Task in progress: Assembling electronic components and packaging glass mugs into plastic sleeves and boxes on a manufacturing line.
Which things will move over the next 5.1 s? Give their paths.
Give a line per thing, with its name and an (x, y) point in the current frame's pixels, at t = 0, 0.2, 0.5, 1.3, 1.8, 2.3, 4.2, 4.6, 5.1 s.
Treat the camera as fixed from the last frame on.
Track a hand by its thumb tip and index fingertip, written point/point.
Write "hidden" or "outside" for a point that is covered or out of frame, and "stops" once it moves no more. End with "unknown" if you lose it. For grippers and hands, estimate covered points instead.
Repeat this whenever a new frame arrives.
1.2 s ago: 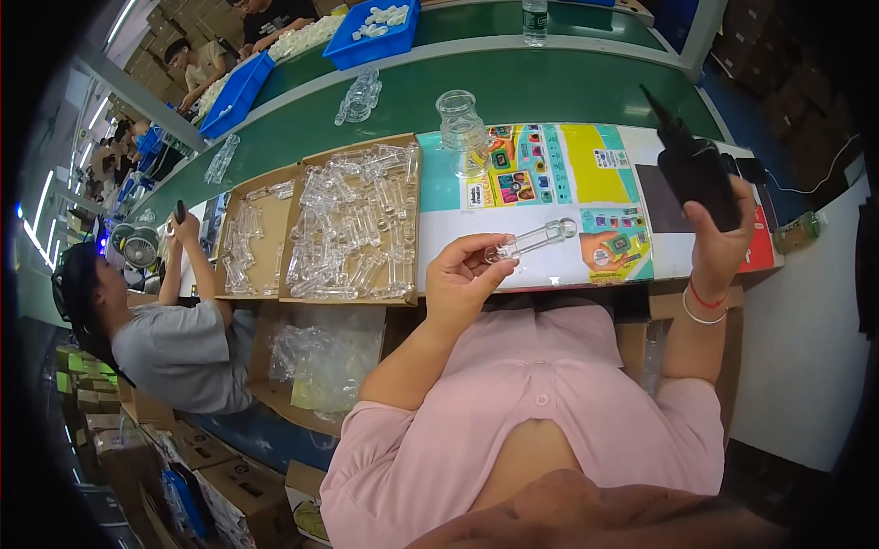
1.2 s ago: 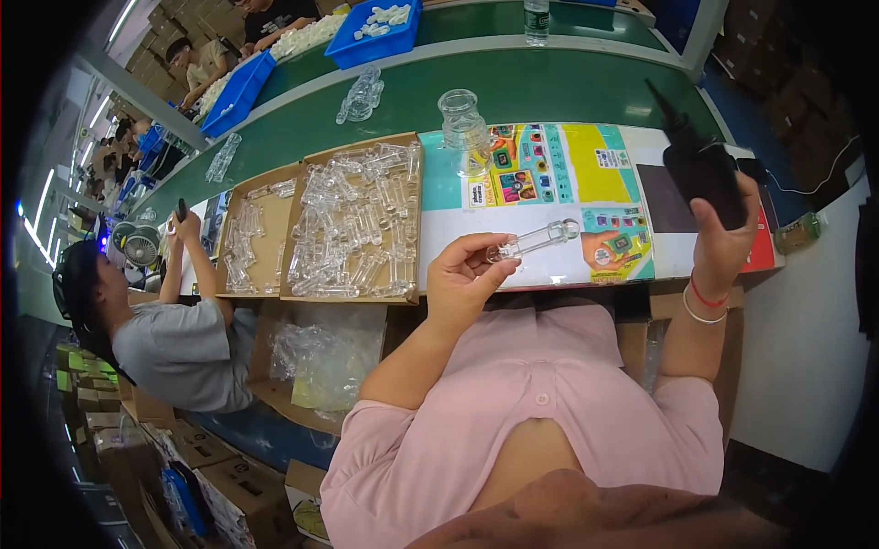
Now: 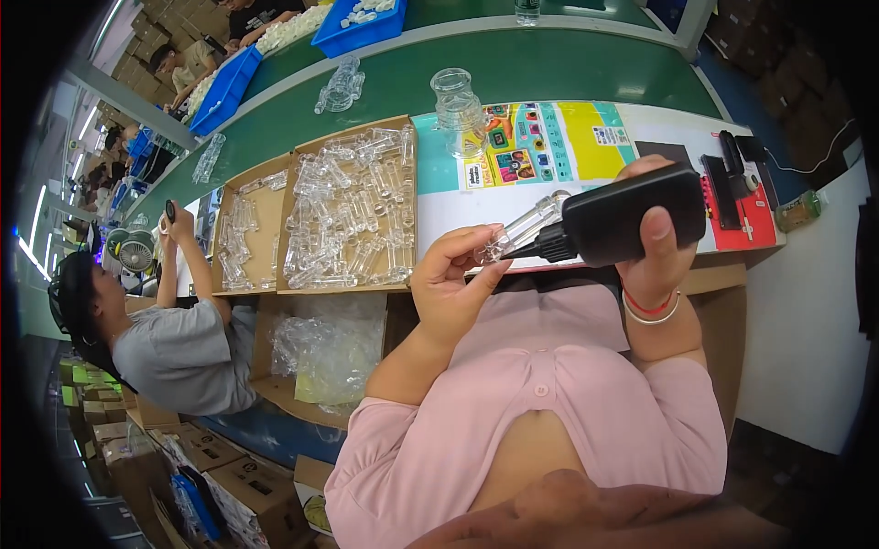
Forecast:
black glue bottle with nozzle: (621, 217) (612, 229) (608, 240) (615, 235) (605, 279) (607, 295) (610, 195) stops
clear glass tube with rounded end: (525, 225) (527, 223) (533, 222) (540, 222) (519, 228) (500, 255) (434, 190) (450, 196) (450, 196)
clear glass tube with rounded end: hidden hidden hidden hidden hidden hidden hidden (399, 245) (492, 227)
left hand: (504, 267)/(487, 233) (505, 265)/(488, 233) (508, 267)/(491, 235) (513, 272)/(498, 244) (504, 261)/(496, 235) (510, 279)/(496, 238) (471, 209)/(447, 177) (405, 236)/(382, 234) (469, 253)/(455, 226)
right hand: (659, 215)/(637, 168) (634, 235)/(630, 182) (620, 247)/(633, 197) (633, 243)/(630, 194) (593, 312)/(622, 248) (597, 323)/(635, 274) (628, 176)/(614, 175) (626, 181)/(615, 181) (642, 171)/(617, 168)

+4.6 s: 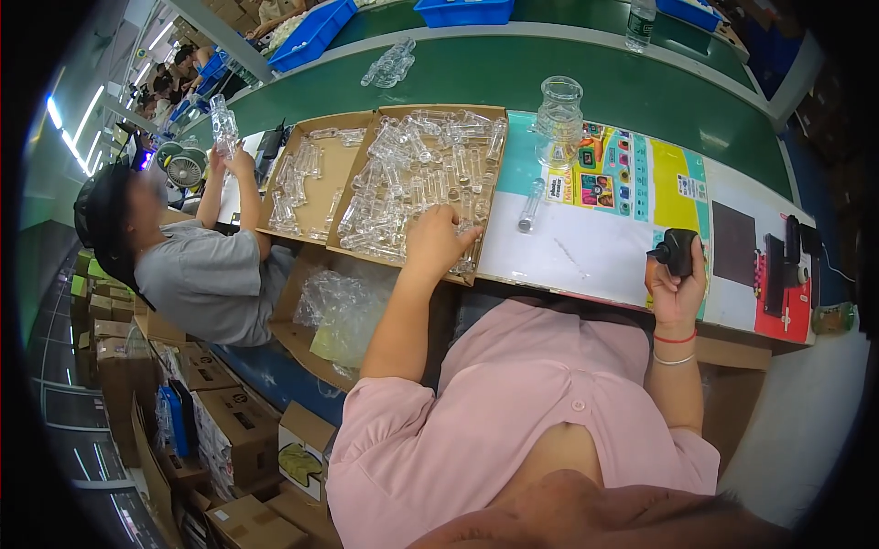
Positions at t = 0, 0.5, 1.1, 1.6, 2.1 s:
black glue bottle with nozzle: (676, 253) (680, 256) (685, 335) (686, 327) (685, 335)
clear glass tube with rounded end: (464, 233) (569, 248) (615, 265) (613, 268) (604, 269)
left hand: (473, 227)/(450, 218) (539, 267)/(535, 237) (582, 303)/(574, 269) (581, 305)/(575, 274) (577, 299)/(580, 274)
right hand: (698, 240)/(688, 237) (720, 240)/(698, 229) (695, 359)/(721, 304) (700, 351)/(717, 291) (693, 357)/(720, 303)

